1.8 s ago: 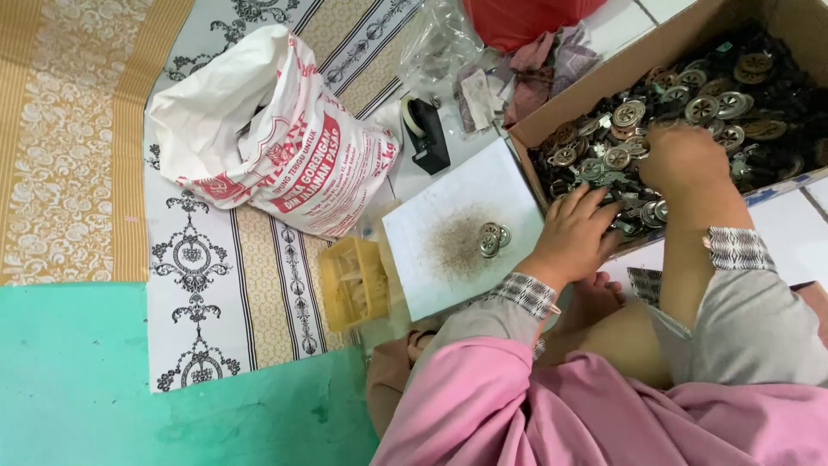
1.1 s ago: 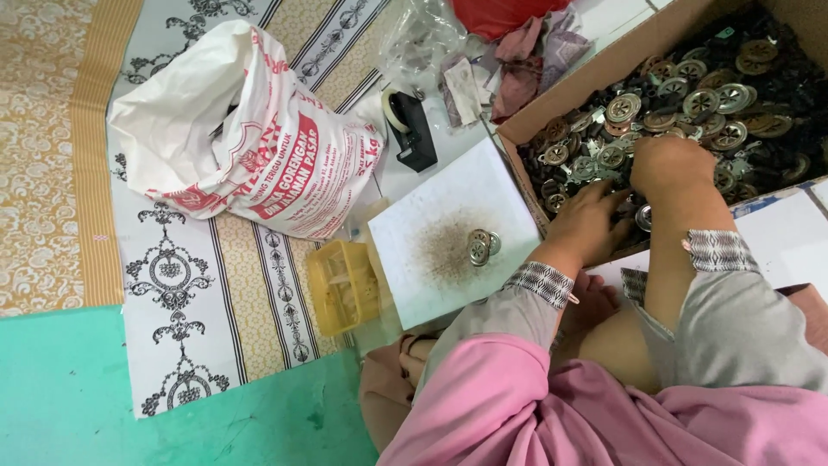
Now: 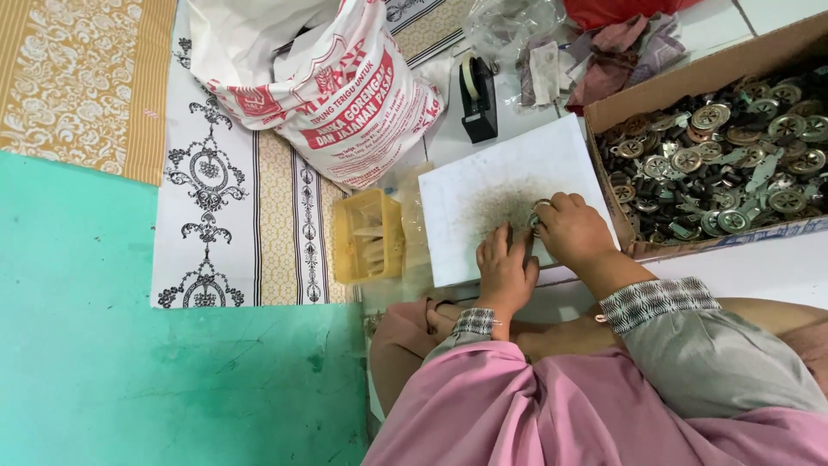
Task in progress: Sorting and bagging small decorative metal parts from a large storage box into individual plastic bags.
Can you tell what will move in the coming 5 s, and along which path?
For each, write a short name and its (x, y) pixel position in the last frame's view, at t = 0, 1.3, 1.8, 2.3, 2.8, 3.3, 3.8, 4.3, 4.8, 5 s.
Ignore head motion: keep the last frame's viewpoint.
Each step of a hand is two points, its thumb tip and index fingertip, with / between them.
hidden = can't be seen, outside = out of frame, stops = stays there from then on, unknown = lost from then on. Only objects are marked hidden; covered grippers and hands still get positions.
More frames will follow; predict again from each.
round silver metal wheel part: hidden hidden (672, 153) (532, 212) (534, 214) (531, 213) (534, 226) stops
round silver metal wheel part: hidden hidden hidden hidden hidden hidden hidden hidden (649, 154) (596, 153)
left hand: (534, 257)/(528, 231) (660, 212)/(672, 191) (523, 254)/(525, 241) (498, 222)/(500, 204) (504, 223)/(508, 211) (513, 222)/(507, 208) (568, 235)/(569, 224) (663, 226)/(645, 231) (615, 251)/(616, 232) (521, 236)/(524, 226)
right hand: (542, 225)/(544, 213) (693, 170)/(700, 159) (659, 164)/(671, 152) (535, 212)/(536, 210) (547, 205)/(541, 200) (533, 206)/(528, 202) (646, 162)/(646, 153) (665, 180)/(664, 181) (648, 156)/(643, 148) (598, 160)/(593, 142)

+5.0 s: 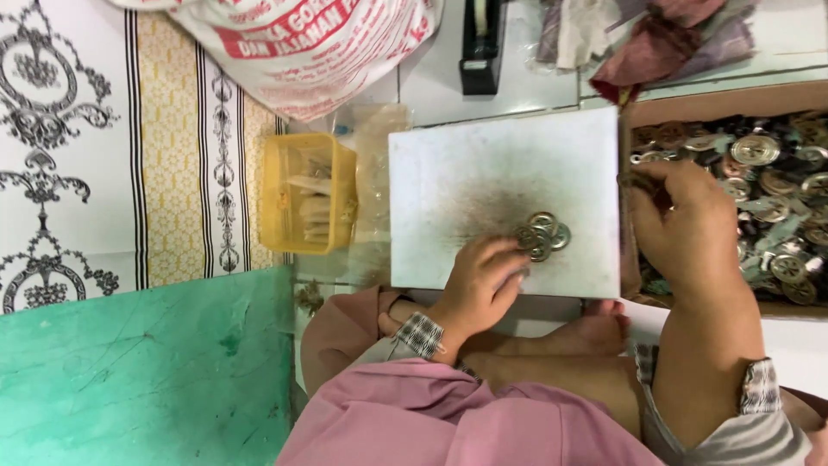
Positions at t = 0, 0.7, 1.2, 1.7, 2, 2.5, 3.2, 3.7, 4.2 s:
round silver metal wheel part: (639, 180) (526, 218) (536, 217) stops
left hand: (520, 270)/(527, 259) (517, 262)/(516, 228) (527, 264)/(531, 233) (656, 258)/(653, 248) (666, 263)/(650, 250) (635, 291)/(652, 275) (517, 271)/(511, 238) (517, 271)/(508, 230) (586, 311)/(595, 276)
right hand: (640, 192)/(642, 166) (531, 217)/(529, 203) (557, 209)/(554, 193) (661, 202)/(667, 181) (661, 198)/(666, 183) (681, 211)/(686, 197) (523, 233)/(518, 222) (520, 226)/(516, 228) (674, 261)/(681, 236)

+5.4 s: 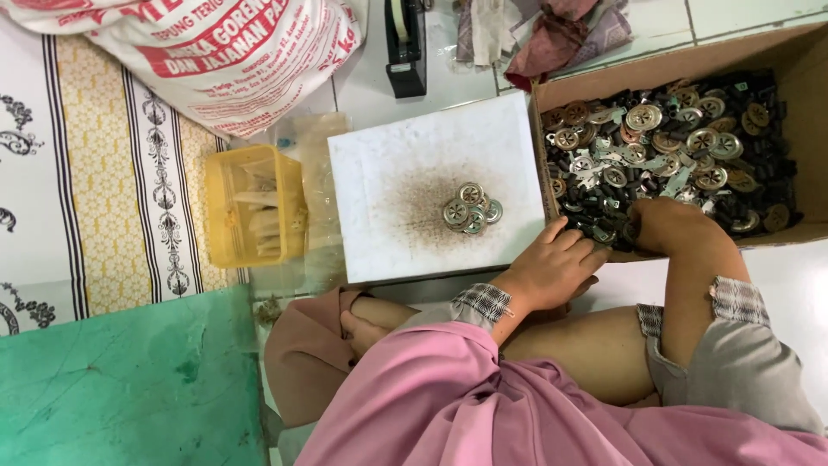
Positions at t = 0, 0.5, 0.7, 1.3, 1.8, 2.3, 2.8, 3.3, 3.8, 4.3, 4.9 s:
round silver metal wheel part: hidden (594, 180) (540, 186) (474, 208) (472, 202) (472, 207) stops
left hand: (593, 265)/(607, 251) (560, 228)/(563, 207) (489, 230)/(490, 210) (462, 213)/(459, 194) (453, 205)/(460, 191) (472, 222)/(463, 193) stops
right hand: (642, 238)/(637, 228) (611, 181)/(603, 170) (552, 186)/(550, 171) (491, 211)/(498, 194) (487, 213)/(485, 198) stops

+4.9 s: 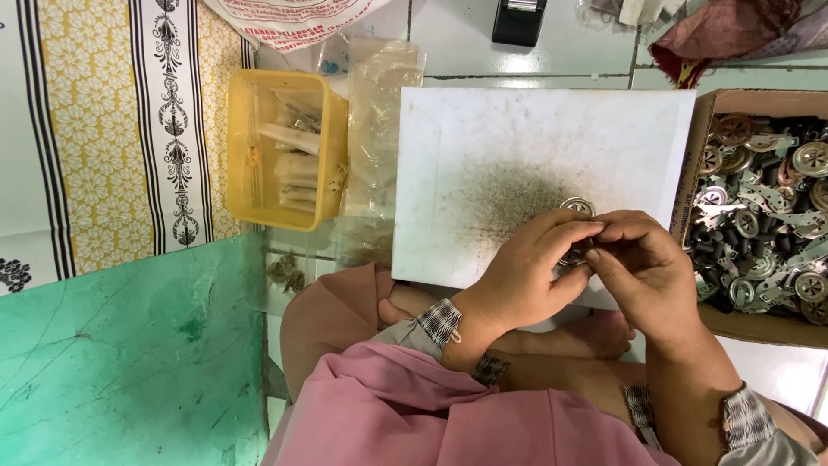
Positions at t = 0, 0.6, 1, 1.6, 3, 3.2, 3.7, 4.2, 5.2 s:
round silver metal wheel part: (585, 245) (581, 245) (578, 245) (576, 245) (575, 238) (575, 236) (589, 220) (590, 213) (590, 213)
left hand: (587, 262)/(597, 226) (586, 265)/(596, 222) (587, 267)/(596, 220) (584, 264)/(599, 217) (573, 244)/(582, 228) (573, 241)/(576, 228) (566, 237)/(569, 228) (579, 251)/(584, 233) (585, 269)/(595, 253)
right hand: (594, 254)/(602, 238) (590, 250)/(596, 235) (587, 248)/(596, 232) (584, 247)/(595, 233) (590, 249)/(593, 232) (594, 244)/(596, 231) (605, 240)/(613, 218) (735, 218)/(737, 197) (821, 221)/outside

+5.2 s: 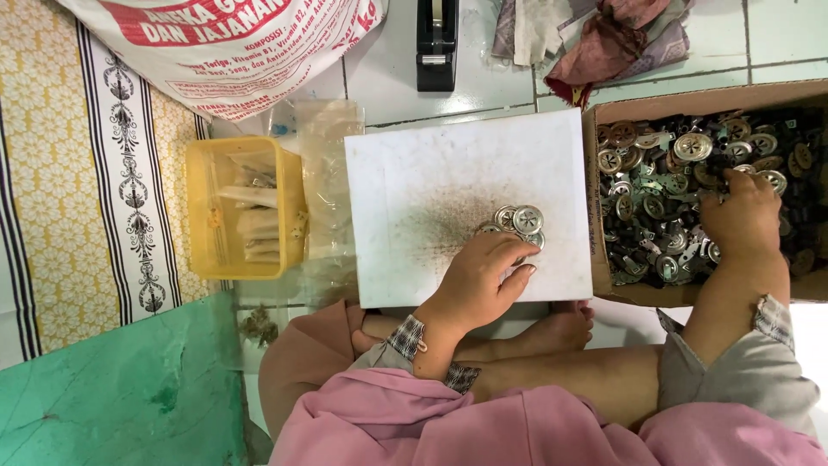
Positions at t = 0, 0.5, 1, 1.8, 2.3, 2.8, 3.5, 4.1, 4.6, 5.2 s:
rusty round metal wheel part: hidden hidden hidden hidden hidden hidden hidden hidden (681, 234) (511, 321)
left hand: (528, 267)/(534, 251) (536, 273)/(541, 256) (537, 274)/(543, 256) (538, 275)/(543, 256) (539, 275)/(543, 257) (538, 275)/(543, 256) (660, 239)/(665, 227) (621, 216)/(634, 207) (683, 252)/(676, 233) (508, 321)/(500, 309)
right hand: (714, 199)/(730, 172) (682, 187)/(702, 151) (691, 189)/(703, 166) (682, 187)/(702, 172) (687, 181)/(704, 169) (713, 168)/(718, 160) (656, 198)/(662, 198) (676, 203)/(664, 194) (698, 238)/(687, 222) (533, 330)/(529, 316)

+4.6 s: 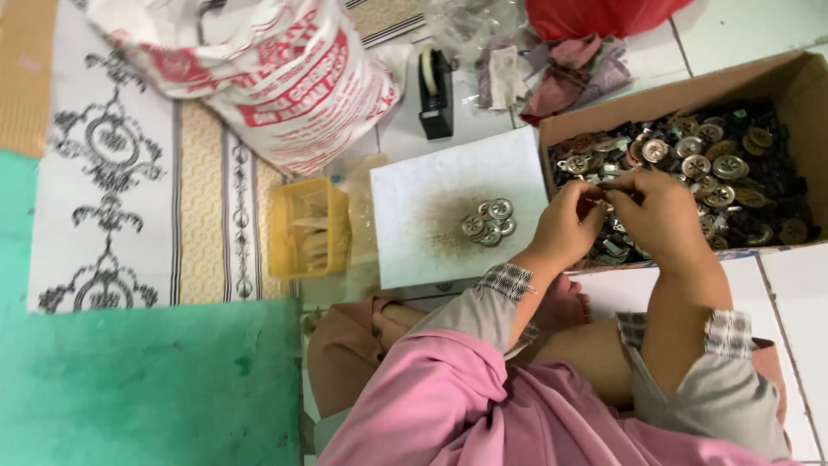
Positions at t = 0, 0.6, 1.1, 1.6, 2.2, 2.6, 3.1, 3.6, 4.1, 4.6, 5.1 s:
rusty round metal wheel part: (603, 194) (480, 278) (500, 249) (502, 240) (501, 249) (499, 262) (493, 252) (494, 241) hidden hidden hidden
left hand: (603, 206)/(599, 194) (483, 284)/(476, 274) (491, 254)/(497, 237) (497, 254)/(497, 231) (492, 257)/(493, 239) (498, 261)/(497, 249) (494, 257)/(491, 249) (484, 243)/(488, 236) (563, 240)/(565, 234) (594, 210)/(598, 197) (609, 203)/(611, 193)
right hand: (617, 195)/(609, 186) (492, 278)/(489, 268) (513, 245)/(510, 229) (507, 257)/(504, 225) (514, 263)/(513, 226) (566, 220)/(585, 191) (513, 261)/(498, 242) (498, 246)/(502, 241) (592, 191)/(594, 179) (612, 202)/(602, 196) (633, 194)/(623, 187)

